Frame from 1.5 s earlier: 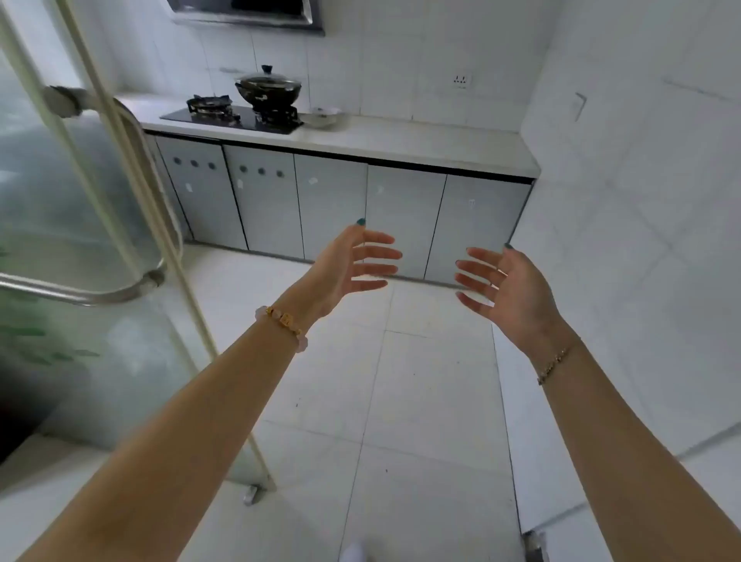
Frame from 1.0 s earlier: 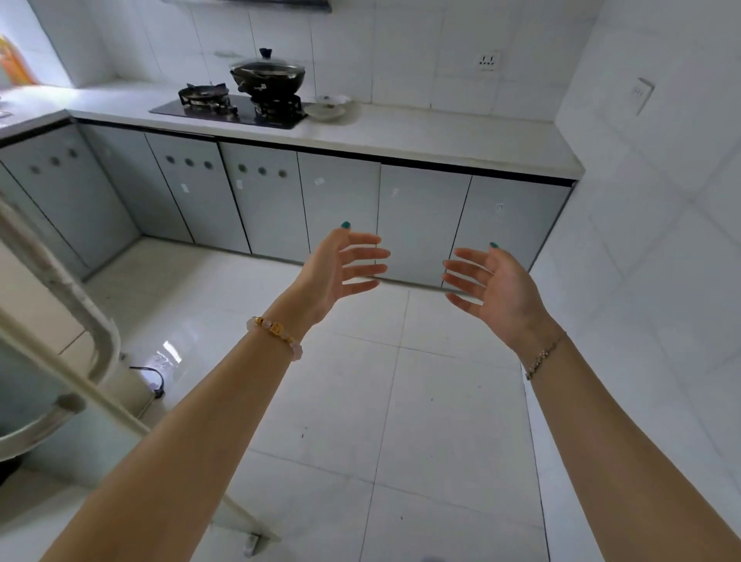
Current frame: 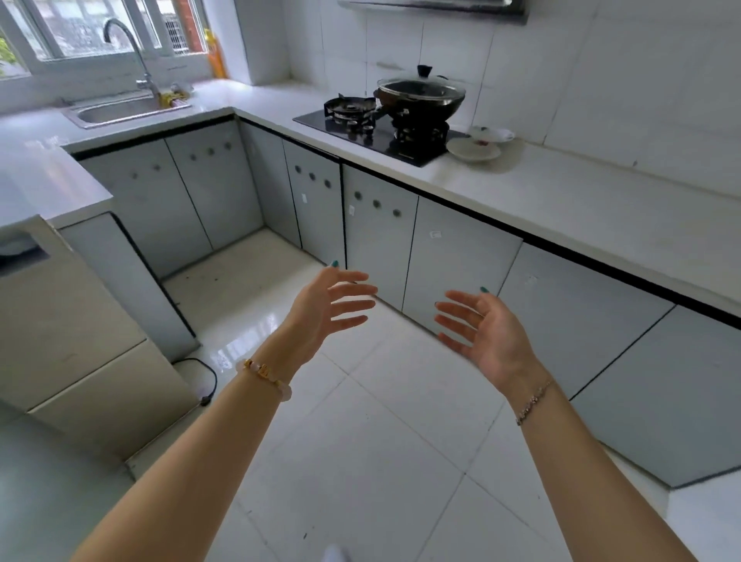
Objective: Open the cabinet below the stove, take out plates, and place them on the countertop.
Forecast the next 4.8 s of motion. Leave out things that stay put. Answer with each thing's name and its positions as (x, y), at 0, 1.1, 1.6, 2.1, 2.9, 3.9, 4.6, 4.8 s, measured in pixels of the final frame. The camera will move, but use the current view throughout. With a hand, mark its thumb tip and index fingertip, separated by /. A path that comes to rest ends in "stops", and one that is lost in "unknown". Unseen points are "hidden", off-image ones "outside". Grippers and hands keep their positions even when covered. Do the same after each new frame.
gray cabinet door with three round vents: (317, 206) (317, 206) (317, 206) (317, 206) (317, 206) (288, 207) (270, 201) (268, 200)
left hand: (337, 268)/(369, 282) (271, 154)/(289, 163) (289, 129)/(302, 135) (306, 127)/(317, 132) (317, 149)/(330, 156) (260, 160)/(265, 163) (237, 148)/(240, 154) (230, 147)/(236, 153)
right hand: (476, 291)/(443, 295) (345, 163)/(329, 168) (344, 144)/(332, 148) (350, 139)/(339, 143) (340, 151)/(332, 153) (320, 143)/(311, 145) (310, 134)/(301, 138) (308, 134)/(299, 138)

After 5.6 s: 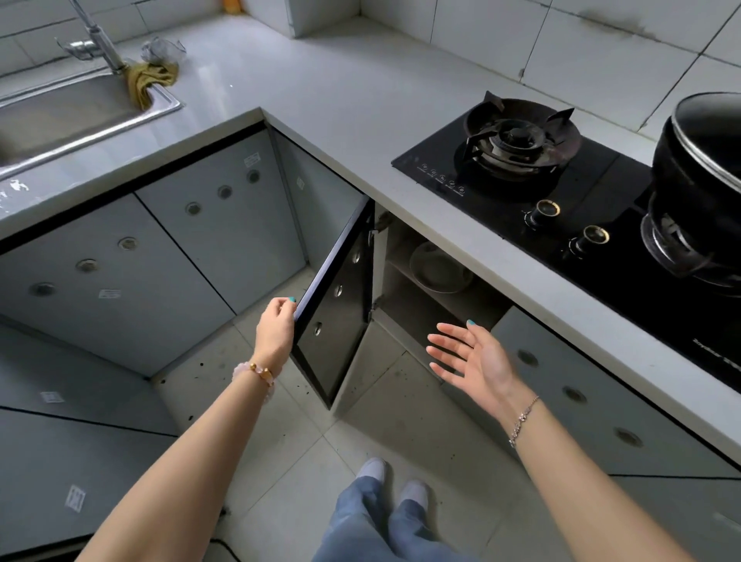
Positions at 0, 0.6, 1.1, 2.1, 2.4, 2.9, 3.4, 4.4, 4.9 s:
white floral plate: (441, 267) (441, 267) (441, 267) (441, 267) (438, 266) (423, 297) (423, 328) (439, 297) (463, 314)
left hand: (291, 302)/(300, 306) (370, 338)/(382, 337) (394, 311)/(406, 313) (379, 307)/(394, 307) (377, 312)/(391, 312) (377, 313)/(392, 313) (370, 307)/(391, 310) (281, 274)/(302, 284) (308, 306)/(323, 324)
right hand: (464, 323)/(437, 329) (497, 344)/(469, 347) (485, 349)/(463, 346) (440, 289)/(429, 289) (436, 289)/(433, 287) (420, 328)/(422, 322) (434, 375)/(435, 369) (462, 351)/(456, 353) (484, 370)/(480, 368)

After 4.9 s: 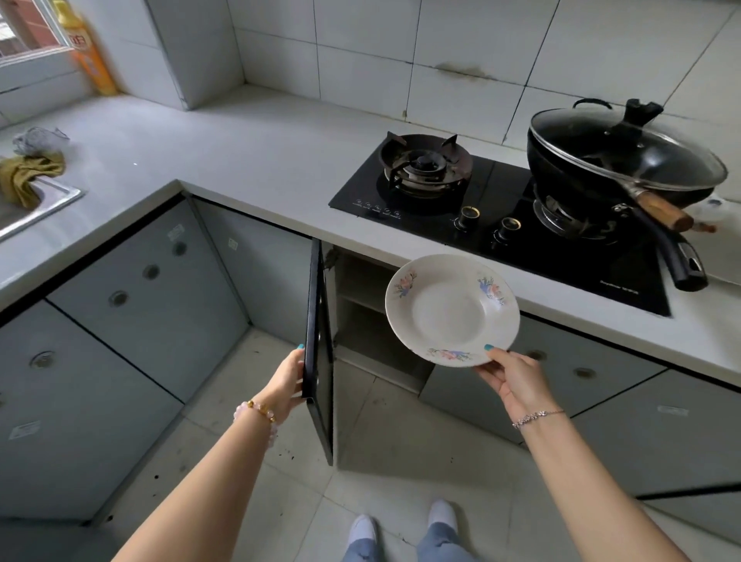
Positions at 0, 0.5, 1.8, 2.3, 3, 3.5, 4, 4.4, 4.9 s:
gray cabinet door with three round vents: (320, 351) (377, 328) (371, 349) (371, 349) hidden hidden hidden hidden hidden
white floral plate: (452, 311) (480, 286) (304, 191) (202, 150) (273, 114) (313, 106) (344, 119) (357, 118) (366, 121)
left hand: (306, 352)/(324, 365) (375, 316)/(389, 325) (278, 230)/(279, 215) (178, 175)/(176, 166) (251, 122)/(255, 126) (292, 113)/(295, 110) (323, 126)/(325, 123) (336, 125)/(336, 121) (341, 126)/(347, 131)
right hand: (485, 350)/(482, 349) (518, 323)/(513, 322) (349, 198)/(341, 203) (298, 139)/(287, 141) (335, 106)/(326, 106) (360, 100)/(353, 100) (371, 112)/(366, 110) stops

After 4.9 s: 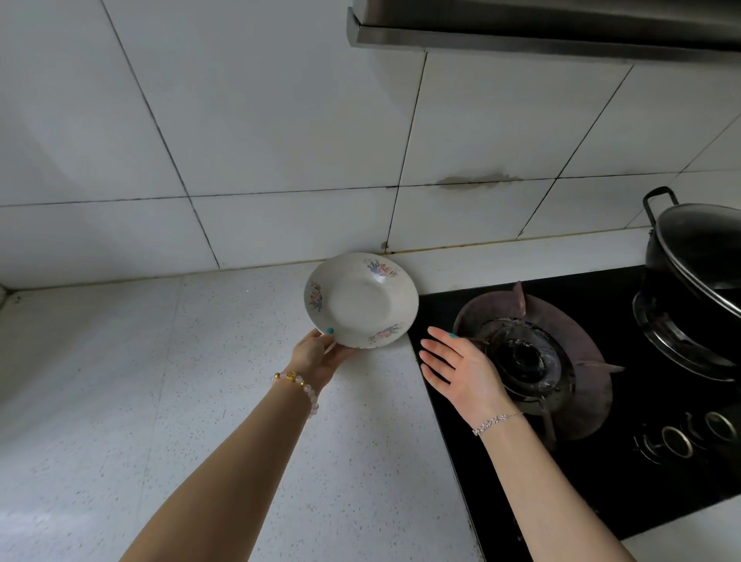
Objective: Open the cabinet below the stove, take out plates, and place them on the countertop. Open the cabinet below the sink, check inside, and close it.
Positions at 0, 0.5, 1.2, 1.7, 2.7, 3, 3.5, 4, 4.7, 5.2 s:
white floral plate: (361, 300) (367, 301) (376, 322) (376, 322) hidden hidden hidden hidden hidden hidden
left hand: (337, 340)/(336, 330) (354, 349)/(352, 338) (316, 325)/(331, 320) (249, 416)/(287, 404) unknown
right hand: (445, 335)/(426, 329) (455, 338)/(435, 331) (451, 342)/(426, 332) (413, 386)/(389, 387) outside unknown

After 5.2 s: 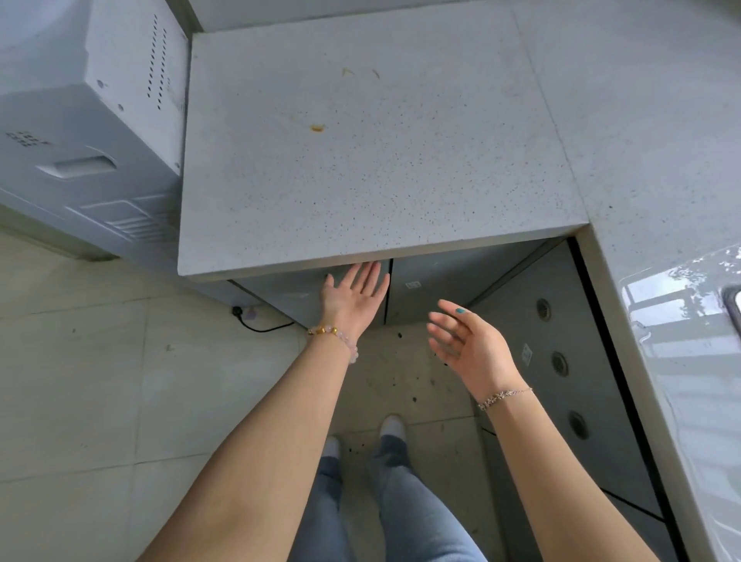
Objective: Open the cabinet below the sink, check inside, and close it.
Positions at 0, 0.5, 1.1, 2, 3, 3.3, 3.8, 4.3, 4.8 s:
plain gray cabinet door: (307, 295) (312, 295) (318, 306) (275, 354) stops
plain gray cabinet door: (446, 278) (446, 278) (446, 278) (446, 278) (446, 278) (446, 278) (470, 269) (479, 275) (474, 309)
left hand: (333, 272)/(367, 259) (339, 262)/(375, 250) (334, 297)/(372, 292) (185, 413)/(220, 430) (242, 357)/(264, 357) (275, 325)/(302, 325) (299, 299)/(324, 301) (302, 308)/(328, 309) (288, 345)/(319, 347)
right hand: (454, 310)/(437, 302) (459, 307)/(440, 297) (456, 333)/(435, 319) (368, 436)/(344, 424) (392, 383)/(369, 372) (433, 317)/(401, 303) (457, 266)/(422, 254) (463, 284)/(428, 268) (497, 334)/(469, 332)

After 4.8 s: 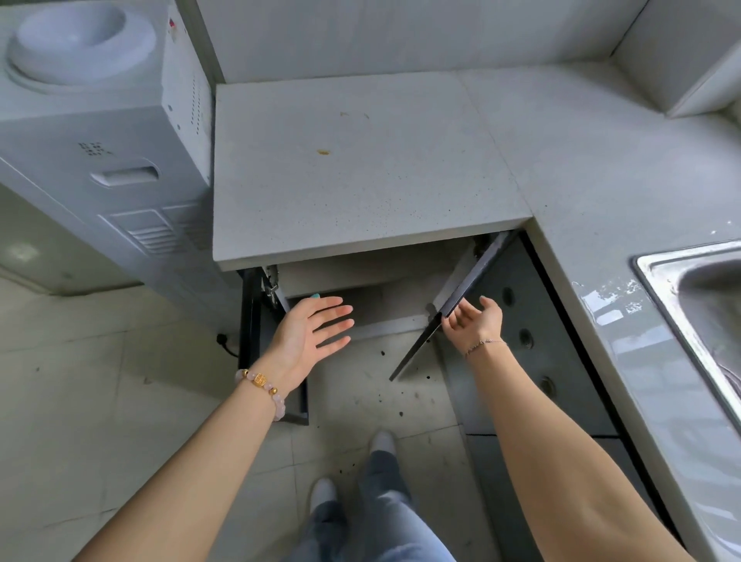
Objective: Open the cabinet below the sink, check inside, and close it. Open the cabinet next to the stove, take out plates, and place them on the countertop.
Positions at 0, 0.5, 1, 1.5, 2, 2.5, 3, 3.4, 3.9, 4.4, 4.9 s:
plain gray cabinet door: (269, 348) (269, 348) (269, 348) (269, 348) (269, 348) (275, 356) (298, 348) (337, 318) (324, 257) stops
plain gray cabinet door: (452, 305) (466, 317) (474, 324) (469, 322) (435, 294) (445, 283) stops
left hand: (321, 297)/(343, 301) (316, 311)/(340, 317) (337, 316)/(360, 325) (310, 307)/(335, 314) (244, 309)/(270, 311) (234, 349)/(246, 351) (290, 325)/(296, 339) (365, 279)/(365, 290) (465, 263)/(478, 272) (477, 268)/(487, 288) (517, 485)/(522, 525)
right hand: (476, 299)/(454, 299) (507, 321)/(498, 325) (548, 343)/(523, 340) (538, 344)/(507, 340) (445, 294)/(420, 295) (408, 324)/(384, 317) (445, 322)/(422, 313) (482, 311)/(460, 300) (551, 349)/(530, 329) (518, 424)/(513, 401) outside

